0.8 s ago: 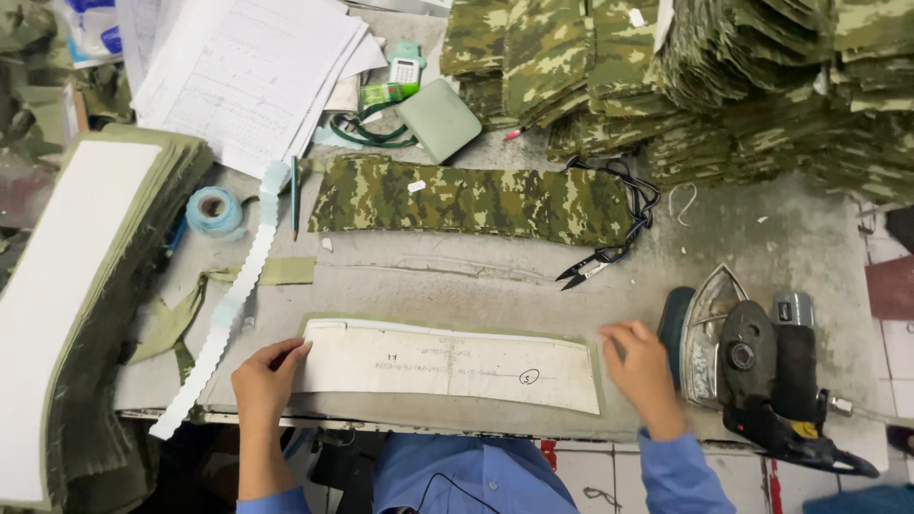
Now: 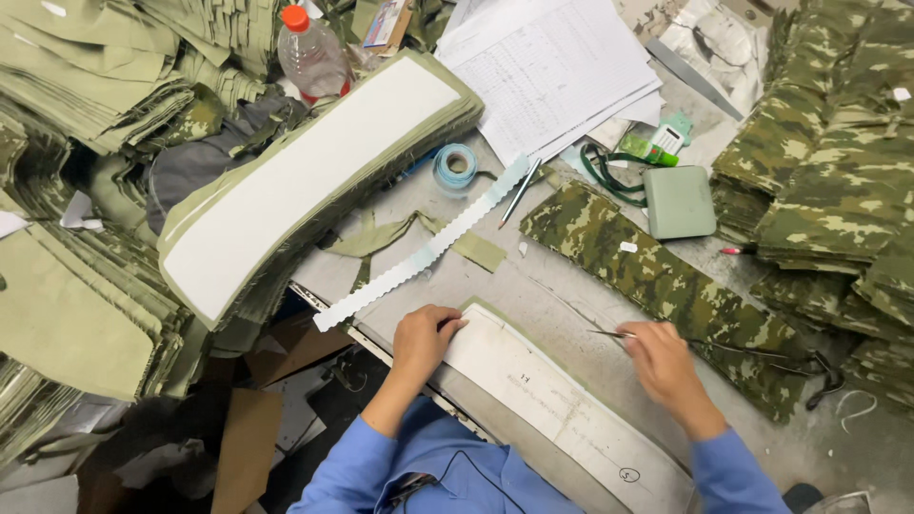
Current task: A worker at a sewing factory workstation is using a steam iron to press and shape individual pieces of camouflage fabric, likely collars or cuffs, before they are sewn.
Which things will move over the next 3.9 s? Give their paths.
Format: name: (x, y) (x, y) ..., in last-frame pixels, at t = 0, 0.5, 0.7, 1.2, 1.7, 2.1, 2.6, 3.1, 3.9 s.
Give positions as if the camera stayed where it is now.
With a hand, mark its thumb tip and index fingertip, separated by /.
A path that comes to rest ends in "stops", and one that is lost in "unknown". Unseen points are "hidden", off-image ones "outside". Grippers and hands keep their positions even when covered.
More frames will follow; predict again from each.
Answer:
thread snips with black cord: (617, 336) (523, 306) (523, 306) (596, 357) (677, 431) (675, 445) (676, 445) (721, 415) (721, 415)
steam iron: (845, 504) (845, 504) (845, 504) (845, 504) (845, 504) (845, 504) (845, 504) outside (700, 513)
left hand: (462, 330)/(461, 324) (482, 343)/(487, 333) (486, 348)/(493, 338) (499, 359)/(489, 339) (623, 448)/(635, 431) (639, 457)/(637, 456) (646, 459)/(640, 458) (632, 464)/(641, 460) (608, 439)/(608, 432)
right hand: (629, 350)/(622, 344) (514, 324)/(538, 306) (513, 323)/(535, 304) (590, 378)/(610, 355) (666, 453)/(690, 432) (662, 466)/(680, 440) (666, 467)/(678, 438) outside outside/(698, 488)

